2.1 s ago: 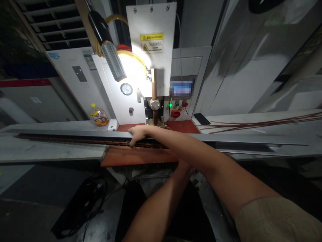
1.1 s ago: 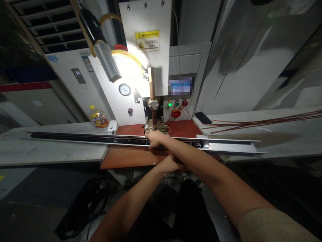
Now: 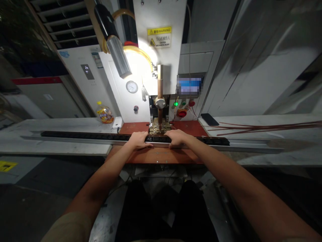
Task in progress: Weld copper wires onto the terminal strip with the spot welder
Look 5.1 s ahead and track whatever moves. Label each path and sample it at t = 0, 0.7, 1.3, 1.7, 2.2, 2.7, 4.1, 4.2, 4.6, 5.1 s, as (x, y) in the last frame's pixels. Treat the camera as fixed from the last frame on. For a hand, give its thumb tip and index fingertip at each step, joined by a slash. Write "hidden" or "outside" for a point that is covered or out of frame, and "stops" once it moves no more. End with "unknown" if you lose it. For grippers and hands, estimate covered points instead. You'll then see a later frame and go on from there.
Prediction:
long terminal strip in aluminium channel: (150, 140) (151, 140) (150, 140) (153, 140) (156, 140) (163, 141) (179, 140) (179, 140) (180, 140) (186, 140)
left hand: (153, 146)/(147, 138) (156, 145)/(149, 137) (154, 149)/(150, 135) (147, 147)/(142, 137) (152, 147)/(145, 139) (162, 146)/(155, 139) (144, 146)/(137, 139) (144, 146)/(137, 139) (147, 146)/(139, 139) (156, 146)/(148, 138)
right hand: (169, 148)/(164, 138) (160, 144)/(167, 137) (163, 145)/(170, 137) (171, 145)/(178, 138) (173, 145)/(180, 137) (159, 146)/(165, 137) (176, 145)/(183, 138) (176, 145)/(183, 138) (170, 145)/(176, 136) (160, 146)/(166, 136)

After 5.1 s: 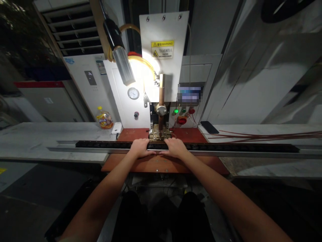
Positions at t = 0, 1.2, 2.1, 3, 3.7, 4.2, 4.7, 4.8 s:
long terminal strip in aluminium channel: (187, 148) (198, 148) (200, 148) (201, 149) (205, 150) (208, 149) stops
left hand: (156, 153)/(148, 144) (143, 154)/(139, 143) (153, 153)/(146, 145) (140, 155)/(136, 142) (137, 153)/(132, 146) (147, 155)/(140, 146) (154, 155)/(147, 143) (153, 157)/(149, 142)
right hand: (160, 153)/(166, 143) (170, 153)/(177, 145) (163, 154)/(169, 144) (168, 154)/(175, 146) (175, 154)/(181, 146) (165, 154)/(170, 143) (159, 154)/(166, 145) (160, 153)/(167, 145)

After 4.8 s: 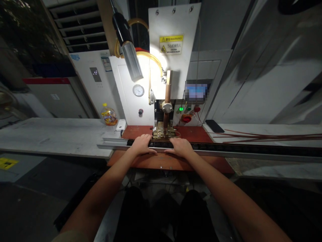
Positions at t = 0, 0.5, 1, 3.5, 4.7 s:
long terminal strip in aluminium channel: (214, 148) (216, 148) (218, 148) (222, 149) (227, 148)
left hand: (157, 154)/(153, 139) (148, 152)/(145, 139) (156, 151)/(149, 143) (169, 153)/(160, 145) (171, 153)/(166, 141)
right hand: (164, 151)/(171, 143) (172, 151)/(179, 144) (180, 151)/(186, 145) unknown

